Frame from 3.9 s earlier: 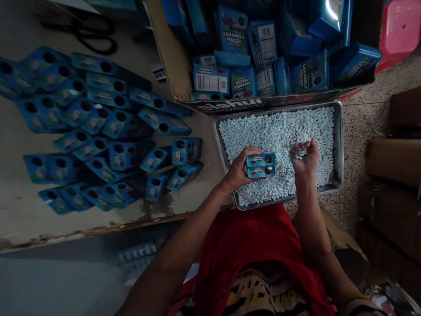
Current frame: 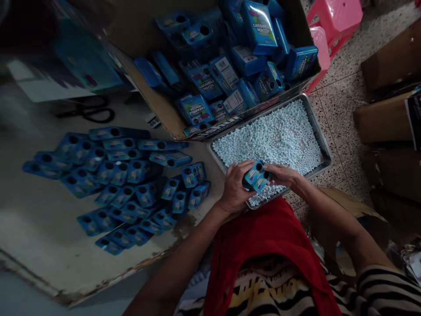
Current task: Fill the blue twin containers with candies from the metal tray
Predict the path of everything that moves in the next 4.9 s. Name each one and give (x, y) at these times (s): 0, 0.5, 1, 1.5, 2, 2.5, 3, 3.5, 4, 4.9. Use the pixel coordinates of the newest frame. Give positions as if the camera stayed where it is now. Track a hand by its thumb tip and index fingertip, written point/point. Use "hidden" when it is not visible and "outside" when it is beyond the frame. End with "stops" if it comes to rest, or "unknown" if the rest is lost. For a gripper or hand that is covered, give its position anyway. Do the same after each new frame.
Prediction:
pair of blue candy containers: (257, 177) (229, 160) (267, 158) (254, 159) (254, 161) (255, 159) (249, 149) (258, 157) (249, 160) (254, 160)
left hand: (262, 188)/(256, 166) (241, 170)/(228, 154) (271, 167)/(269, 149) (261, 171)/(253, 152) (255, 170)/(254, 151) (258, 166)/(255, 149) (256, 159)/(244, 142) (264, 166)/(256, 147) (248, 170)/(249, 152) (254, 170)/(254, 151)

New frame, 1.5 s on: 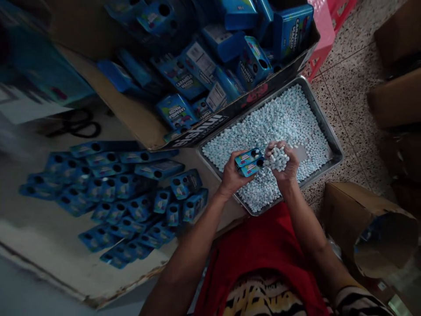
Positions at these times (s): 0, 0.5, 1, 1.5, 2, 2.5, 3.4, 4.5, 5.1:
pair of blue candy containers: (249, 162) (250, 164) (251, 162) (244, 151) (253, 159) (245, 164) (250, 164) (236, 170) (244, 179)
left hand: (258, 176)/(247, 155) (253, 174)/(249, 153) (256, 170)/(249, 151) (253, 162)/(238, 143) (261, 170)/(250, 149) (245, 175)/(242, 154) (252, 175)/(248, 153) (241, 178)/(230, 162) (246, 188)/(241, 169)
right hand: (285, 143)/(276, 149) (287, 135)/(267, 141) (264, 156)/(256, 170) (284, 129)/(285, 118) (287, 130)/(281, 136) (275, 140)/(265, 148) (265, 139)/(254, 152) unknown

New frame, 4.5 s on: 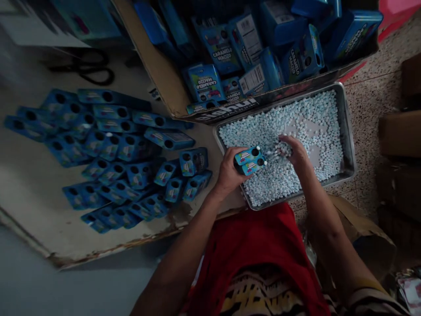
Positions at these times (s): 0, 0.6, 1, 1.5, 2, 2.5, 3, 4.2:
pair of blue candy containers: (250, 161) (256, 179) (254, 176) (248, 165) (260, 169) (252, 160) (260, 163) (151, 252)
left hand: (252, 170)/(247, 151) (255, 181)/(257, 161) (258, 177)/(253, 155) (255, 173)/(245, 152) (261, 176)/(256, 154) (261, 170)/(251, 148) (267, 173)/(256, 149) (211, 218)/(184, 206)

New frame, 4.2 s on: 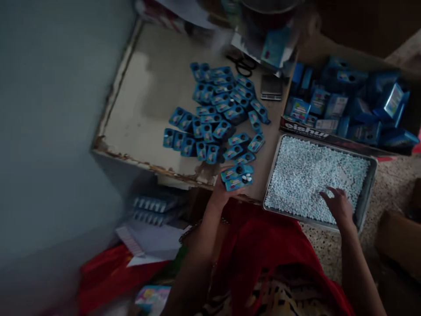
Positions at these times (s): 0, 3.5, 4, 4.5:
pair of blue candy containers: (237, 177) (184, 159) stops
pair of blue candy containers: hidden (308, 172) (293, 183) (298, 163)
left hand: (244, 190)/(232, 169) (310, 166)/(304, 166) (285, 203)/(291, 179) (295, 175)/(304, 157)
right hand: (321, 193)/(327, 188) (302, 181)/(315, 173) (288, 198)/(298, 180) (307, 213)/(315, 212)

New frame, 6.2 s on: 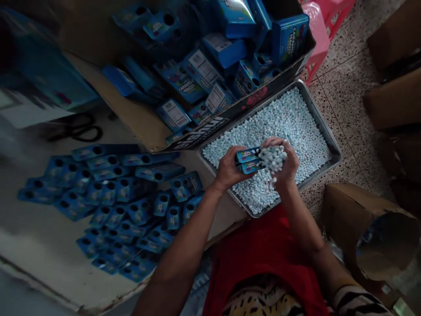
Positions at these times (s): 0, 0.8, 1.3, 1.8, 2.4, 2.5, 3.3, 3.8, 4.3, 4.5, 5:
pair of blue candy containers: (249, 161) (238, 168) (263, 142) (246, 159) (248, 161) (252, 163) (253, 153) (249, 166) (250, 170) (238, 166) (236, 168)
left hand: (256, 171)/(247, 151) (253, 172)/(243, 159) (275, 142)/(253, 137) (257, 167)/(242, 151) (257, 170)/(243, 153) (258, 172)/(246, 154) (263, 162)/(248, 145) (256, 173)/(242, 157) (254, 177)/(244, 163) (250, 171)/(234, 156) (244, 173)/(226, 158)
right hand: (285, 141)/(270, 148) (298, 135)/(285, 129) (276, 129)/(271, 129) (288, 129)/(282, 135) (269, 134)/(261, 150) (264, 138)/(254, 153) (254, 132)/(256, 131) (274, 135)/(272, 147) (253, 149)/(245, 164) (267, 172)/(261, 161) (263, 140)/(265, 137)

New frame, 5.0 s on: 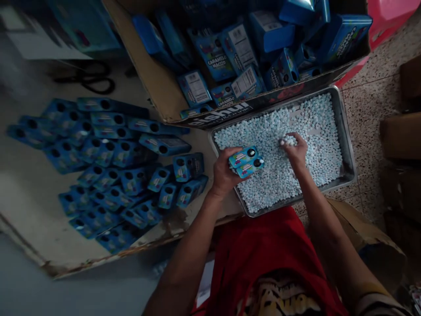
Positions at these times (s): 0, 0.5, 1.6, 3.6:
pair of blue candy containers: (246, 162) (255, 164) (262, 164) hidden
left hand: (252, 170)/(238, 150) (264, 173)/(254, 154) (271, 177)/(260, 152) unknown
right hand: (280, 141)/(282, 138) (277, 132)/(271, 149) (312, 138)/(310, 149) outside

